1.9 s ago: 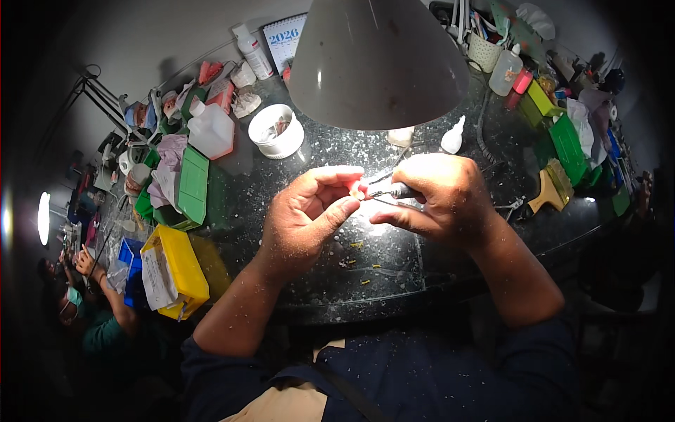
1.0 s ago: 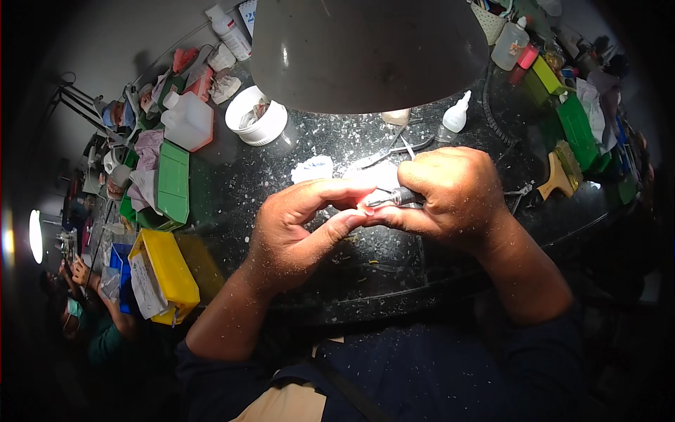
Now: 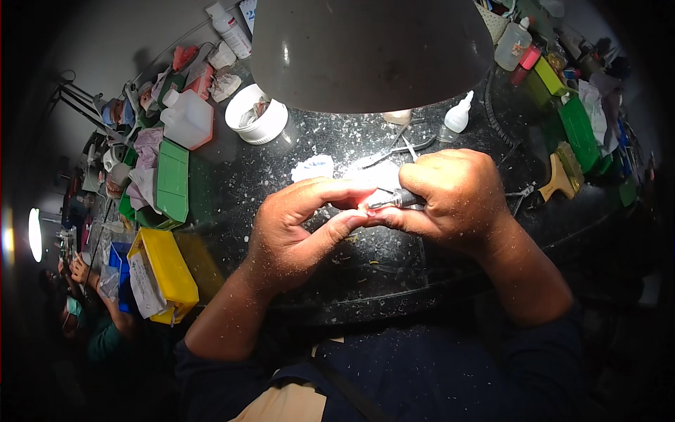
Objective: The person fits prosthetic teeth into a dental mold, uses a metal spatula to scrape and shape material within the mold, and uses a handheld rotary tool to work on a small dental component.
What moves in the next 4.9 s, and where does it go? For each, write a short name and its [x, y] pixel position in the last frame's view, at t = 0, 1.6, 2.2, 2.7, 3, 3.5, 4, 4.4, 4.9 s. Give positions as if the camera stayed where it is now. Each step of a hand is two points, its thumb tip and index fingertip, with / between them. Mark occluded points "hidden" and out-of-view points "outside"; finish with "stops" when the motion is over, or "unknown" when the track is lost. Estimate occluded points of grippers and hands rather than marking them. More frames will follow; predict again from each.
small pink denture piece: [366, 208] [351, 186] [332, 174] [330, 161] [343, 169] [337, 177] [338, 189] stops
gray handheld rotary tool: [410, 197] [418, 168] [500, 152] [510, 150] stops
flat metal spatula knife: [411, 152] [411, 152] [411, 152] [411, 152] [418, 163] [407, 153] [377, 219] [379, 221] [373, 223]
left hand: [352, 222]/[362, 193] [339, 191]/[351, 168] [318, 175]/[321, 153] [325, 171]/[318, 151] [335, 182]/[322, 161] [337, 193]/[316, 169] [342, 207]/[316, 182] [343, 208]/[319, 183] [339, 215]/[316, 186]
right hand: [376, 216]/[422, 197] [403, 184]/[409, 168] [498, 160]/[489, 144] [478, 157]/[476, 142] [424, 168]/[427, 155] [393, 151]/[378, 128] [381, 217]/[375, 200] [379, 218]/[377, 209] [374, 221]/[375, 215]

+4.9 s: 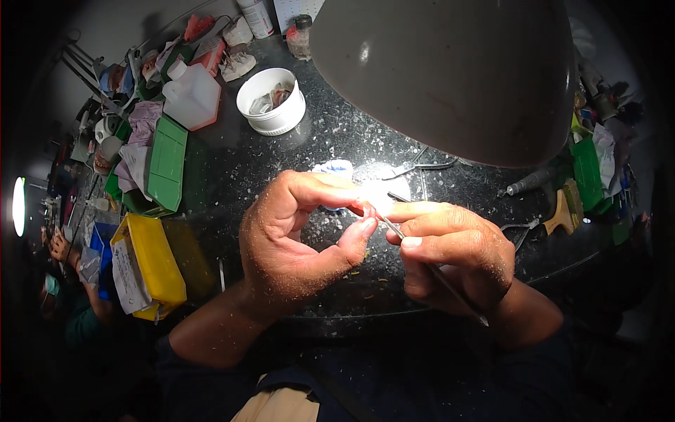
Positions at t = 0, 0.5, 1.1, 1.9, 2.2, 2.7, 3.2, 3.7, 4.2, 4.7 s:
flat metal spatula knife: [430, 265] [431, 268] [433, 271] [408, 239] [408, 242] [399, 243] [402, 246] [410, 243] [401, 245] [445, 267]
right hand: [402, 245]/[412, 243] [405, 245]/[413, 243] [404, 247]/[416, 248] [407, 250]/[424, 245] [407, 251]/[424, 246] [400, 257]/[413, 252] [401, 262]/[420, 256] [399, 272]/[423, 258] [399, 269]/[417, 257] [420, 254]/[439, 248]

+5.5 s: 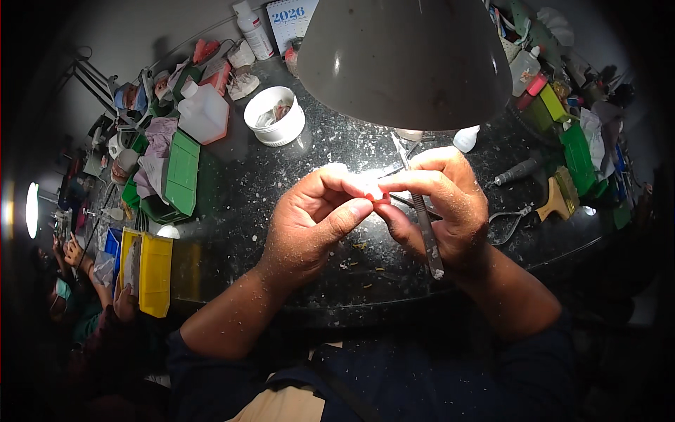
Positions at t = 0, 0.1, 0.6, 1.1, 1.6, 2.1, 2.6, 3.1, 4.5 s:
small pink denture piece: [372, 193] [374, 192] [378, 187] [371, 179] [375, 178] [379, 176] [375, 195] [378, 195] [361, 189]
flat metal spatula knife: [420, 209] [421, 208] [423, 211] [404, 208] [420, 216] [432, 209] [429, 213] [425, 210] [435, 225]
left hand: [362, 208]/[364, 192] [362, 206]/[364, 191] [370, 196]/[360, 187] [363, 194]/[348, 181] [361, 197]/[355, 184] [364, 189]/[358, 159] [364, 210]/[371, 184] [362, 203]/[370, 187] [359, 210]/[345, 178]
right hand: [381, 208]/[390, 184] [383, 204]/[391, 183] [389, 195]/[394, 180] [381, 203]/[385, 192] [374, 183]/[377, 165] [391, 193]/[399, 170] [389, 209]/[396, 183] [390, 208]/[391, 184] [402, 214]/[415, 192]

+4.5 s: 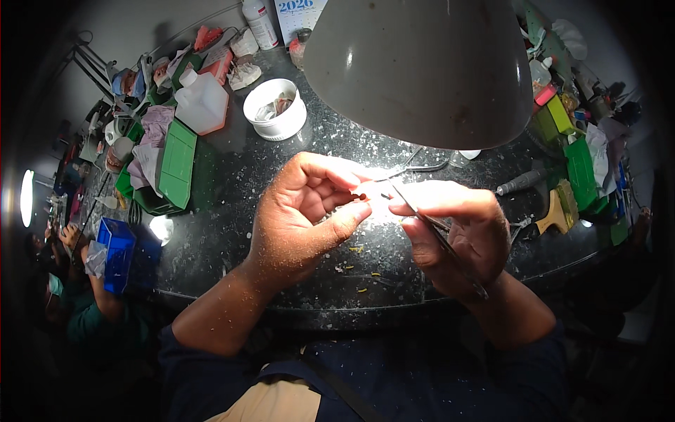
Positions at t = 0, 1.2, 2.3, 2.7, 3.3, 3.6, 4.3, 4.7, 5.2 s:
flat metal spatula knife: [438, 237] [423, 259] [421, 258] [422, 257] [431, 251] [426, 254] stops
right hand: [405, 223]/[421, 202] [396, 235]/[401, 232] [388, 239]/[400, 236] [396, 235]/[402, 231] [403, 231]/[410, 225] [401, 233]/[404, 231] [400, 234]/[396, 230] [391, 241]/[399, 232] [397, 233]/[403, 233]

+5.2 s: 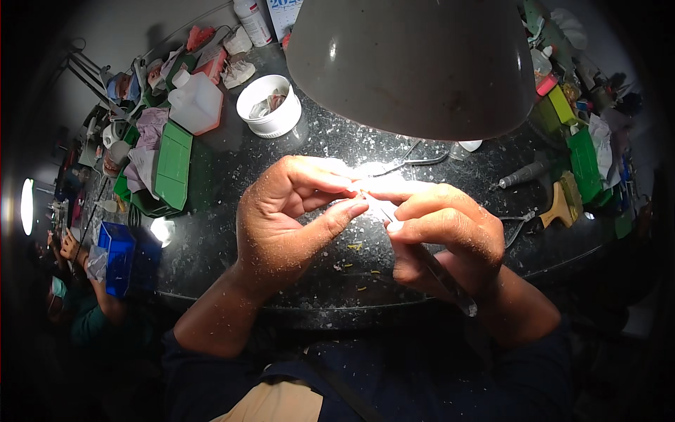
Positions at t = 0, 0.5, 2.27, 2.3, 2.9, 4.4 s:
small pink denture piece: [359, 190] [358, 190] [375, 200] stops
flat metal spatula knife: [422, 254] [424, 254] [431, 226] [431, 227] [434, 225] [429, 223]
left hand: [352, 213]/[339, 184] [351, 212]/[339, 183] [363, 213]/[359, 188] stops
right hand: [395, 231]/[400, 231] [398, 231]/[399, 229] [393, 209]/[394, 195] [393, 209]/[395, 195] [395, 205]/[393, 191] [379, 218]/[391, 194]

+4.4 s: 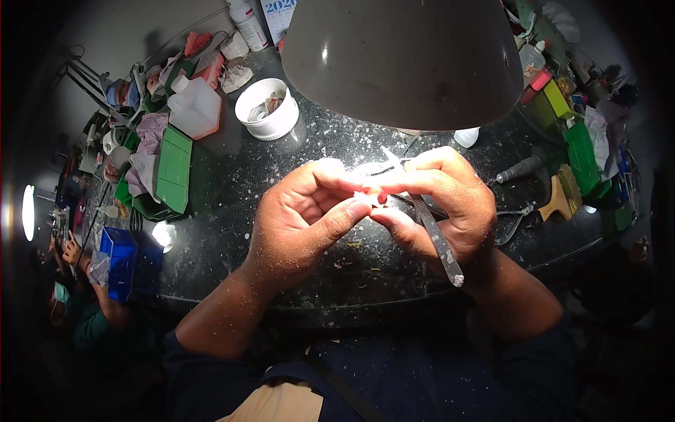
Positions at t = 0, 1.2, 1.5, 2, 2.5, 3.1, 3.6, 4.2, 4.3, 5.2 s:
small pink denture piece: [373, 196] [368, 186] [361, 183] [352, 177] [354, 185] [354, 184] [330, 158] [283, 111] [286, 113] [366, 165]
flat metal spatula knife: [426, 217] [426, 213] [448, 208] [438, 220] [433, 233] [430, 238] [457, 200] [419, 167] [410, 169] [406, 175]
left hand: [358, 209]/[360, 185] [356, 200]/[360, 172] [348, 195]/[351, 161] [344, 191]/[347, 166] [332, 175]/[343, 167] [337, 179]/[348, 171] [302, 159]/[320, 144] [276, 119]/[286, 108] [281, 119]/[287, 106] [337, 192]/[329, 136]
right hand: [377, 214]/[387, 189] [385, 201]/[389, 175] [404, 184]/[397, 161] [400, 208]/[413, 193] [396, 213]/[403, 206] [395, 221]/[404, 212] [415, 173]/[425, 167] [394, 173]/[395, 150] [395, 182]/[391, 152] [363, 178]/[366, 155]

